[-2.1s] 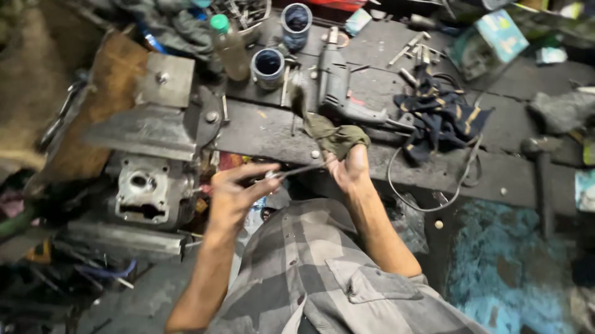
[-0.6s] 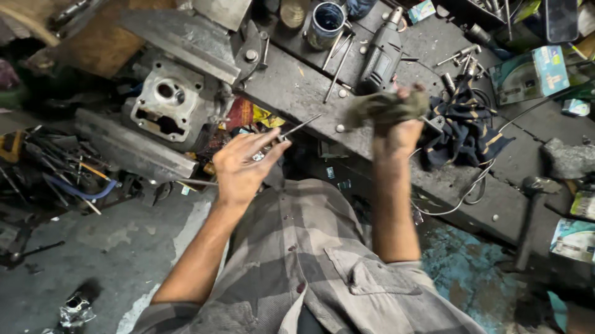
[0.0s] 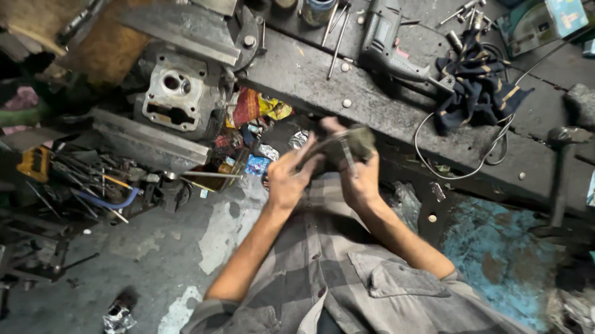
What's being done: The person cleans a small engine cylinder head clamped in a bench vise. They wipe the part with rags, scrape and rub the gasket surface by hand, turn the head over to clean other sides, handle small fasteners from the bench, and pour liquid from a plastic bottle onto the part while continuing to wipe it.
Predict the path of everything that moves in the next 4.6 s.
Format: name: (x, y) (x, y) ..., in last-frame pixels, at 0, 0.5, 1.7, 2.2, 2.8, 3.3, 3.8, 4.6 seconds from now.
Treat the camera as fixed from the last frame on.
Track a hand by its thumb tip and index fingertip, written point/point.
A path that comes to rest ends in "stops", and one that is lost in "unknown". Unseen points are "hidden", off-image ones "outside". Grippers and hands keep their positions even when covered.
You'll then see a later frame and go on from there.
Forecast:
olive green rag: (346, 145) (402, 124) (436, 58) stops
metal engine valve: (314, 148) (320, 168) (545, 102) (527, 104) (494, 101) (509, 111) (466, 101) (420, 122)
gray knitted rag: (582, 104) (582, 104) (582, 104) outside outside (470, 131) (377, 108) (359, 108)
left hand: (321, 158)/(314, 133) (343, 162)/(339, 151) (541, 134)/(580, 124) (517, 136)/(560, 125) (488, 109)/(513, 111) (504, 142)/(515, 133) (483, 148)/(490, 136) (442, 145)/(453, 144)
right hand: (338, 139)/(336, 128) (415, 117)/(407, 111) (493, 59)/(511, 23) outside outside (489, 128)/(484, 114) (404, 139)/(394, 131) (402, 121)/(387, 134)

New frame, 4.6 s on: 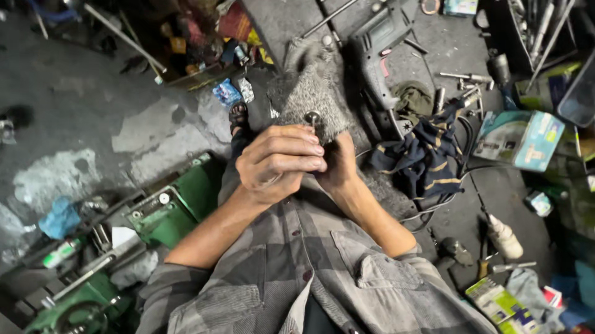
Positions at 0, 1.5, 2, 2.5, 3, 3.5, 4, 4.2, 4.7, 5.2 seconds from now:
metal engine valve: (313, 121) (50, 59) (139, 12) outside outside stops
gray knitted rag: (311, 88) (2, 17) (281, 77) (277, 113) outside outside outside outside outside outside
left hand: (313, 157)/(315, 159) (49, 76)/(45, 45) (230, 20)/(242, 10) outside (186, 70)/(198, 47) (226, 71)/(246, 77) (194, 56)/(217, 61) (188, 58)/(212, 66) (175, 68)/(212, 70) (158, 96)/(187, 82)
right hand: (332, 128)/(311, 129) (145, 106)/(138, 83) (337, 126)/(342, 116) (316, 167)/(318, 160) (228, 81)/(239, 78) outside outside outside outside outside

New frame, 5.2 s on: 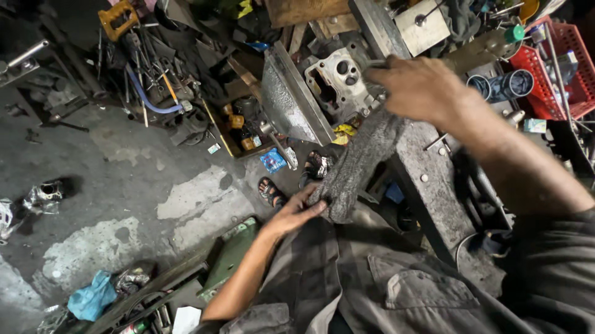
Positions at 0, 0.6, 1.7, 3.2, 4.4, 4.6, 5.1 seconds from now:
gray knitted rag: (363, 153) (367, 174) (363, 173) (342, 189) (468, 146) stops
navy rag with tan stripes: (533, 235) (533, 235) (533, 235) (533, 235) (575, 291) (516, 254) (395, 192)
left hand: (327, 207)/(326, 186) (333, 222)/(336, 205) (358, 223)/(359, 209) (327, 184)/(323, 177) (417, 183)/(420, 187) (457, 183)/(457, 203) (379, 174)/(382, 168)
right hand: (401, 95)/(374, 84) (404, 123)/(395, 113) (370, 107)/(357, 92) (362, 183)/(347, 178) outside (498, 263)/(490, 231) (448, 226)/(460, 200)

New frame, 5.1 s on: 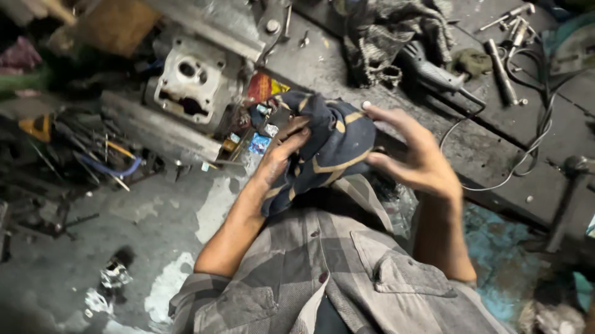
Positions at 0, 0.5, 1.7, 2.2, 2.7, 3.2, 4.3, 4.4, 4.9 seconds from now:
navy rag with tan stripes: (324, 144) (267, 210) (225, 179) (263, 190) (287, 161) (292, 163) (234, 154) (238, 162) (251, 174)
left hand: (303, 133)/(311, 121) (236, 225)/(228, 190) (232, 231)/(226, 204) (268, 191)/(265, 163) (291, 145)/(300, 139) (294, 149)/(298, 132) (254, 187)/(247, 166) (255, 174)/(261, 163) (270, 191)/(259, 178)
right hand: (379, 157)/(380, 122) (302, 199)/(300, 186) (268, 194)/(268, 191) (313, 176)/(299, 172) (227, 97)/(218, 77) (248, 93)/(236, 82) (278, 187)/(279, 179) (288, 186)/(287, 175) (312, 200)/(311, 183)

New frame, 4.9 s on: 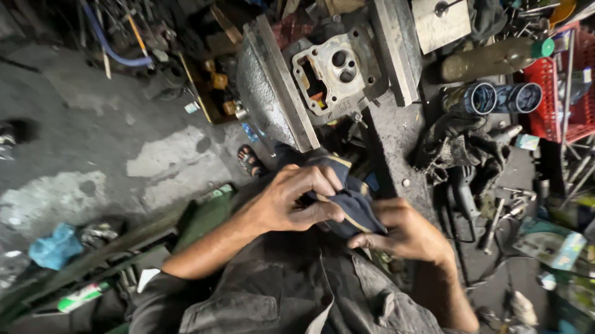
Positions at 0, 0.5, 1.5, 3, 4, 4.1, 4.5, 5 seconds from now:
navy rag with tan stripes: (339, 193) (361, 170) (359, 163) (381, 168) (328, 185) (305, 187) (333, 215) (358, 169)
left hand: (345, 219)/(337, 198) (342, 210)/(345, 187) (351, 196)/(355, 187) (357, 196)/(368, 194) (278, 199)/(280, 174) (279, 216)/(287, 179) (317, 237)/(330, 199) (345, 204)/(342, 178)
right hand: (356, 243)/(365, 228) (364, 129)/(369, 118) (368, 101)/(376, 84) (384, 121)/(368, 97) (341, 190)/(331, 179) (322, 227)/(323, 216) (374, 256)/(379, 242) (359, 116)/(361, 108)

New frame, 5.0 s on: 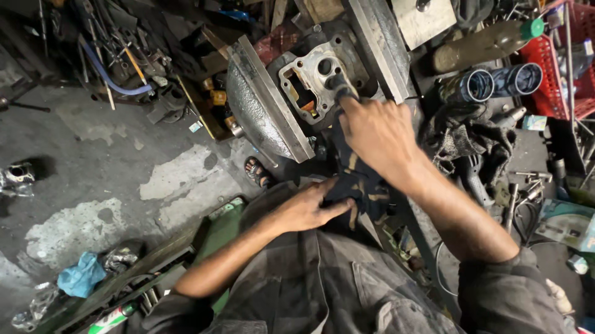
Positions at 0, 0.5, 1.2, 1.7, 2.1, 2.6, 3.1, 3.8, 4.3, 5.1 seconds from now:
navy rag with tan stripes: (358, 172) (343, 190) (360, 163) (357, 156) (339, 140) (339, 138) (343, 206) hidden hidden hidden
left hand: (348, 208)/(343, 182) (347, 219)/(345, 201) (357, 201)/(348, 175) (336, 197)/(333, 180) (341, 187)/(332, 172) (355, 190)/(351, 178) (336, 186)/(345, 169) (282, 184)/(287, 178) (285, 179)/(296, 175) (290, 168)/(306, 167)
right hand: (352, 119)/(353, 111) (329, 165)/(323, 151) (363, 111)/(354, 99) (381, 109)/(369, 101) (337, 81)/(336, 78) (348, 125)/(352, 122) (344, 208)/(333, 203) (353, 207)/(348, 196) (380, 211)/(377, 199) (378, 209)/(375, 193)

